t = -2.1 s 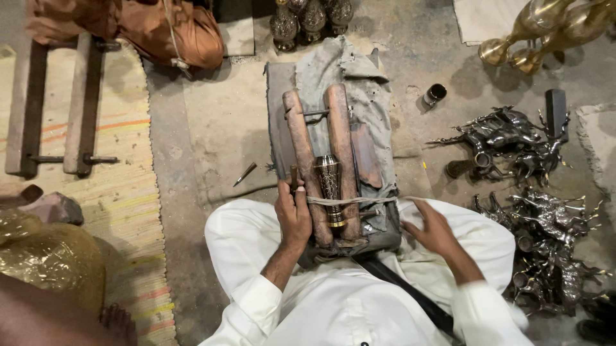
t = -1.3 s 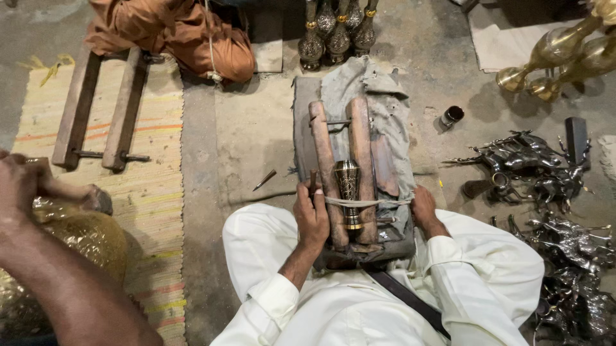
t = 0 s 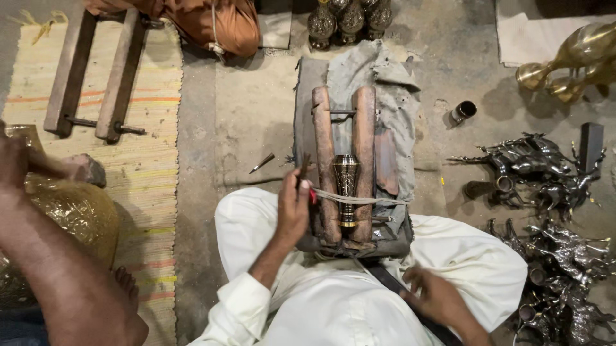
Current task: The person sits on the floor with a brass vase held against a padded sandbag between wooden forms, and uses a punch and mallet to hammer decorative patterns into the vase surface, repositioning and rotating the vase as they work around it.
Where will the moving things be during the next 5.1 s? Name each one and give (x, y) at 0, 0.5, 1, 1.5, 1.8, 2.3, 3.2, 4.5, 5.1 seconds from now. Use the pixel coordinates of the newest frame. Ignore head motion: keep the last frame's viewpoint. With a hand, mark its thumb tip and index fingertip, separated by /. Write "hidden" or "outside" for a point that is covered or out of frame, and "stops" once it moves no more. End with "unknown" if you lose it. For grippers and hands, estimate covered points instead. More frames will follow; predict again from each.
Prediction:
dark wooden mallet stick: (414, 302) (448, 293) (451, 251) (468, 203) (450, 201) (456, 200) (453, 177) (350, 154) (437, 172)
metal engraving punch: (304, 170) (308, 139) (381, 165) (381, 175) (374, 159) (380, 171) (337, 168) (292, 169) (331, 166)
left hand: (305, 181)/(309, 171) (325, 159)/(320, 140) (365, 170)/(376, 162) (357, 172)/(377, 166) (365, 173)/(373, 157) (365, 179)/(379, 166) (350, 177)/(341, 164) (308, 186)/(302, 169) (343, 170)/(336, 162)
right hand: (403, 295)/(407, 281) (442, 275)/(431, 276) (435, 256)/(430, 244) (449, 214)/(468, 193) (440, 221)/(452, 201) (451, 220)/(460, 194) (422, 179)/(437, 155) (338, 173)/(355, 148) (415, 177)/(415, 148)

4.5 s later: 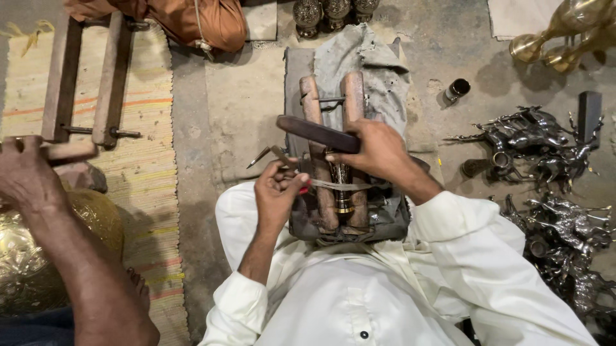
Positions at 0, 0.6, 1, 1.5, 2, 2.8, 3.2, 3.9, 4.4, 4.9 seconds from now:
dark wooden mallet stick: (339, 141) (420, 148) (442, 124) (461, 124) (461, 126) (468, 147) (449, 158) (461, 155) (473, 139) (409, 120)
metal engraving punch: (287, 161) (325, 155) (331, 158) (343, 147) (354, 147) (354, 146) (367, 148) (361, 149) (328, 146) (319, 148)
left hand: (304, 177)/(297, 161) (337, 158)/(329, 151) (343, 158)/(335, 146) (351, 155)/(339, 141) (349, 158)/(351, 141) (350, 159)/(357, 137) (356, 162)/(365, 142) (347, 161)/(359, 143) (337, 152)/(335, 140) (334, 155)/(324, 146)
right hand: (333, 162)/(348, 136) (409, 160)/(407, 131) (415, 124)/(408, 108) (441, 125)/(430, 102) (458, 144)/(450, 111) (457, 159)/(453, 134) (435, 167)/(448, 145) (455, 162)/(451, 136) (451, 147)/(439, 125) (403, 118)/(395, 96)

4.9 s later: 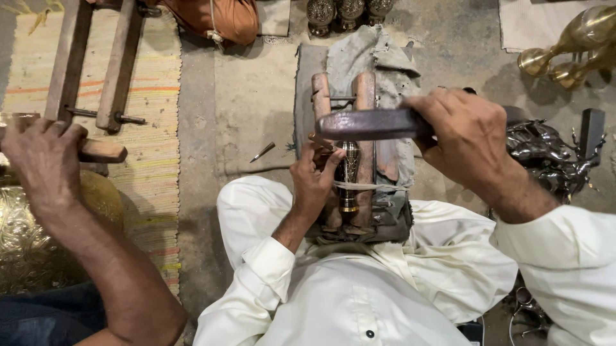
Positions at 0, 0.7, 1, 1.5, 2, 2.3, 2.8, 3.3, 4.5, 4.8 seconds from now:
dark wooden mallet stick: (419, 123) (454, 105) (487, 122) (496, 139) (481, 118) (474, 106) (453, 130) (476, 129) (481, 151) (475, 148)
metal engraving punch: (325, 146) (352, 146) (354, 146) (355, 146) (349, 144) (341, 140) (344, 149) (353, 147) (369, 145) (374, 145)
left hand: (341, 154)/(330, 144) (356, 155)/(351, 137) (357, 154)/(355, 137) (358, 152)/(357, 135) (350, 155)/(347, 138) (348, 152)/(345, 138) (353, 157)/(344, 147) (359, 156)/(351, 140) (359, 156)/(366, 140) (358, 159)/(368, 142)
right hand: (414, 121)/(407, 98) (460, 118)/(450, 91) (465, 121)/(457, 98) (481, 150)/(472, 122) (456, 117)/(442, 100) (441, 103)/(428, 87) (443, 137)/(439, 108) (459, 132)/(450, 105) (467, 160)/(467, 131) (464, 160)/(469, 132)

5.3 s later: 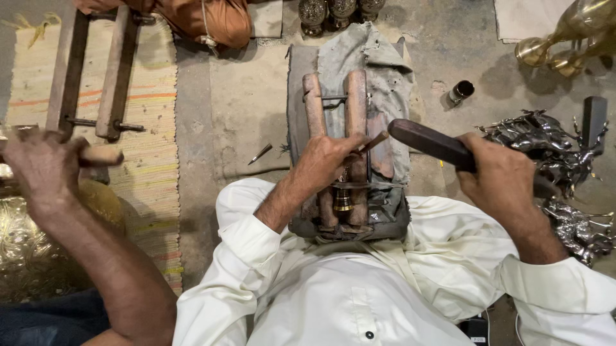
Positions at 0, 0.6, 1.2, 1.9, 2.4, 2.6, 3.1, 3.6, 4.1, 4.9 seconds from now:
dark wooden mallet stick: (470, 159) (474, 159) (433, 199) (428, 217) (419, 214) (425, 201) (456, 183) (427, 199) (390, 183) (400, 169)
metal engraving punch: (371, 144) (357, 145) (319, 135) (325, 112) (379, 140) (382, 141) (391, 152) (367, 129) (312, 170) (304, 139)
grey rope strap: (352, 185) (352, 185) (352, 185) (352, 185) (352, 185) (352, 185) (352, 185) (352, 185) (347, 185) (348, 163)
left hand: (357, 159)/(368, 138) (353, 153)/(363, 135) (322, 141)/(326, 135) (331, 127)/(334, 117) (362, 155)/(374, 136) (362, 156)/(376, 138) (367, 148)/(387, 143) (358, 145)/(369, 126) (313, 190)/(305, 174) (314, 156)/(307, 145)
right hand: (462, 170)/(462, 143) (459, 168)/(455, 142) (414, 205)/(418, 194) (410, 214)/(412, 205) (404, 220)/(406, 205) (409, 209)/(418, 198) (438, 197)/(455, 175) (417, 219)/(426, 202) (380, 201)/(386, 188) (383, 182)/(388, 169)

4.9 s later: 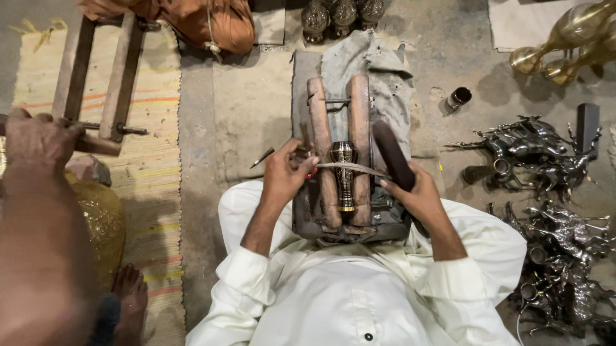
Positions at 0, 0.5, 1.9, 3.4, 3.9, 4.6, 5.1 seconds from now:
dark wooden mallet stick: (400, 173) (429, 212) (454, 140) (452, 127) (360, 136) (399, 141) (469, 147)
metal engraving punch: (307, 142) (341, 170) (366, 164) (347, 174) (301, 161) (355, 164) (355, 164)
left hand: (316, 160)/(309, 149) (353, 182)/(350, 168) (364, 180)/(361, 164) (352, 183)/(346, 165) (316, 177)/(311, 163) (358, 181)/(354, 157) (355, 178)/(352, 161)
right hand: (384, 185)/(389, 173) (418, 214)/(413, 202) (454, 161)/(456, 129) (445, 138)/(430, 115) (351, 158)/(365, 134) (390, 165)/(390, 141) (449, 153)/(435, 126)

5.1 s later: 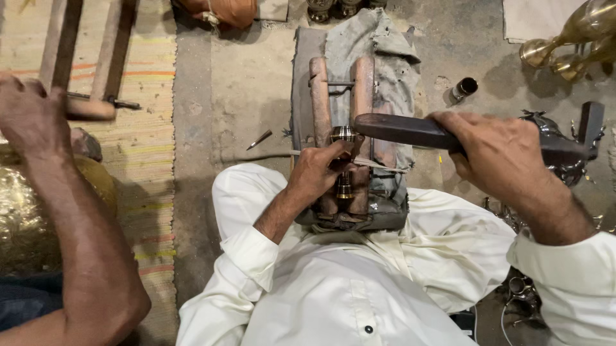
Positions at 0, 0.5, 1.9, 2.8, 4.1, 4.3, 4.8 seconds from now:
dark wooden mallet stick: (472, 138) (459, 129) (452, 95) (355, 126) (463, 132) (462, 132) (471, 132)
metal engraving punch: (354, 151) (352, 149) (333, 152) (293, 161) (358, 150) (356, 151) (350, 155)
left hand: (353, 165)/(351, 147) (351, 167)/(348, 147) (342, 168)/(337, 157) (311, 176)/(304, 163) (356, 166)/(354, 145) (354, 167)/(353, 146) (351, 169)/(350, 148)
right hand: (451, 144)/(439, 116) (448, 134)/(437, 111) (427, 102)/(402, 89) (347, 148)/(347, 130) (456, 146)/(441, 113) (456, 141)/(443, 111) (457, 143)/(440, 115)

